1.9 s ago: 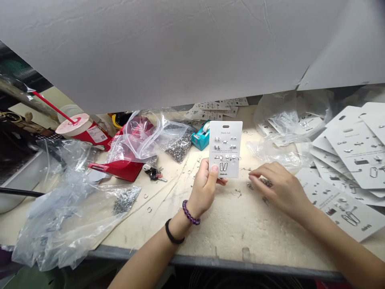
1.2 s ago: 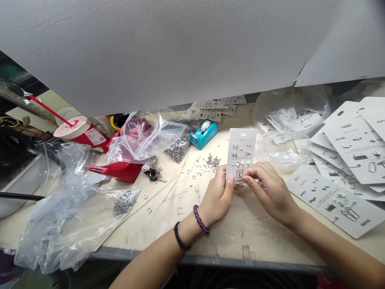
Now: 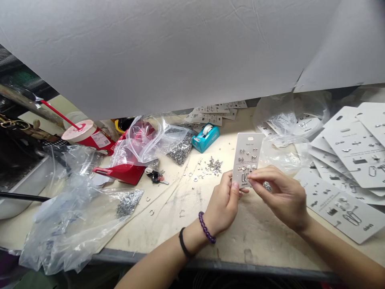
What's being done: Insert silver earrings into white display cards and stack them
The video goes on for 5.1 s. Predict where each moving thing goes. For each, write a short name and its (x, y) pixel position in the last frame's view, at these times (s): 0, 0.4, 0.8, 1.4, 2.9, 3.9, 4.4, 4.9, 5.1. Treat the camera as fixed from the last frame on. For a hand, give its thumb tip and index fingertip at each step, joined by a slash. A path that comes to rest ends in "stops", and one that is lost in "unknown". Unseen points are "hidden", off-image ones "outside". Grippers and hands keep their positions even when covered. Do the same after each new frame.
white earring display card: (247, 159) (249, 162) (253, 162) (249, 161) (205, 152) (215, 163) (213, 163) stops
left hand: (240, 182)/(242, 175) (240, 183)/(243, 175) (241, 186)/(245, 178) (241, 184)/(244, 175) (206, 163)/(208, 165) (218, 172)/(219, 173) stops
right hand: (252, 185)/(251, 181) (247, 182)/(245, 181) (247, 182)/(245, 183) (249, 182)/(242, 177) (224, 160)/(225, 165) (224, 170)/(223, 173) (221, 173)/(219, 175) stops

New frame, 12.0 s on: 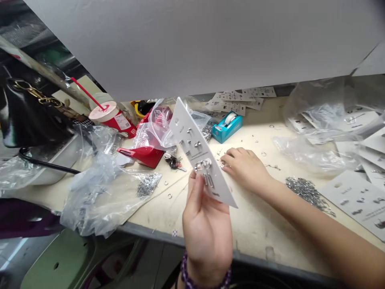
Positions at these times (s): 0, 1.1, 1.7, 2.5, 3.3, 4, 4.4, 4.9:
white earring display card: (200, 154) (192, 175) (177, 179) (249, 174) (271, 186) (255, 194) (226, 193) (203, 194)
left hand: (199, 177)/(202, 172) (191, 198)/(194, 198) (180, 201)/(185, 203) (239, 205)/(237, 193) (257, 215)/(254, 200) (282, 227)/(256, 196) (255, 224)/(243, 206) (225, 220)/(217, 201)
right hand: (223, 167)/(223, 162) (240, 159)/(236, 156) (221, 150)/(220, 155) (296, 209)/(291, 209) (296, 209)/(294, 185) (298, 231)/(277, 218) (298, 189)/(283, 183) (256, 173)/(251, 174)

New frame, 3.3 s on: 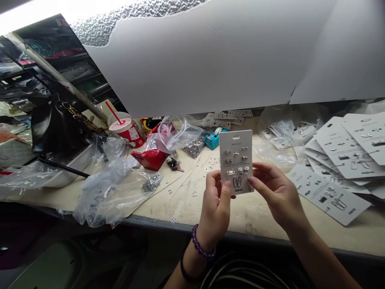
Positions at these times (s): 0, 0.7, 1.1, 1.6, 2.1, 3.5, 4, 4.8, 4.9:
white earring display card: (236, 163) (231, 173) (211, 170) (197, 168) (210, 168) (229, 180) (234, 186) (233, 182) (232, 181)
left hand: (229, 179)/(229, 174) (246, 190)/(233, 177) (227, 183)/(223, 180) (209, 178)/(206, 176) (216, 173)/(216, 176) (236, 189)/(243, 187) (242, 200)/(243, 200) (241, 196)/(238, 189) (238, 195)/(236, 188)
right hand: (252, 177)/(252, 164) (253, 188)/(243, 184) (258, 170)/(252, 170) (238, 169)/(235, 171) (230, 164)/(231, 168) (239, 192)/(236, 190) (248, 200)/(244, 201) (276, 160)/(274, 165) unknown

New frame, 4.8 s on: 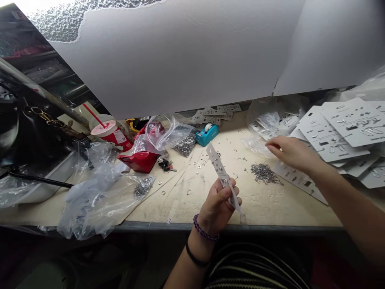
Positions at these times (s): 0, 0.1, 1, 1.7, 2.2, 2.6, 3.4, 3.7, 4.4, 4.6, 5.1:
white earring display card: (223, 177) (222, 175) (227, 178) (227, 178) (228, 178) (230, 179) (234, 180) (235, 181) (234, 179) (234, 181) (236, 184)
left hand: (231, 189)/(229, 183) (229, 188)/(227, 182) (231, 188)/(232, 183) (230, 187)/(232, 183) (230, 190)/(234, 184) (236, 191)/(239, 188) (239, 192)/(242, 188) (244, 195)/(245, 190) (237, 191)/(242, 191) (238, 192)/(241, 190) (240, 195)/(247, 195)

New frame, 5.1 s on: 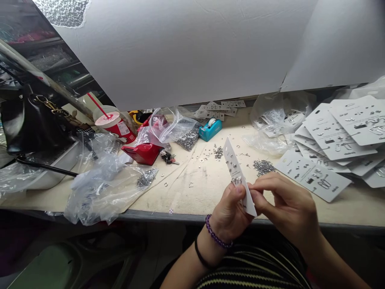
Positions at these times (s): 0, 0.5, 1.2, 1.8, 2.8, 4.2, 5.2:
white earring display card: (239, 177) (240, 178) (239, 179) (237, 182) (236, 179) (231, 179) (232, 179)
left hand: (244, 186)/(250, 188) (242, 189)/(246, 183) (243, 190)/(244, 183) (241, 193)/(243, 185) (238, 187)/(242, 183) (236, 189)/(240, 189) (233, 188)/(238, 182)
right hand: (252, 192)/(250, 191) (251, 193)/(248, 192) (255, 194)/(252, 190) (251, 196)/(251, 193) (263, 186)/(261, 189) (245, 190)/(241, 187) (244, 192)/(239, 189)

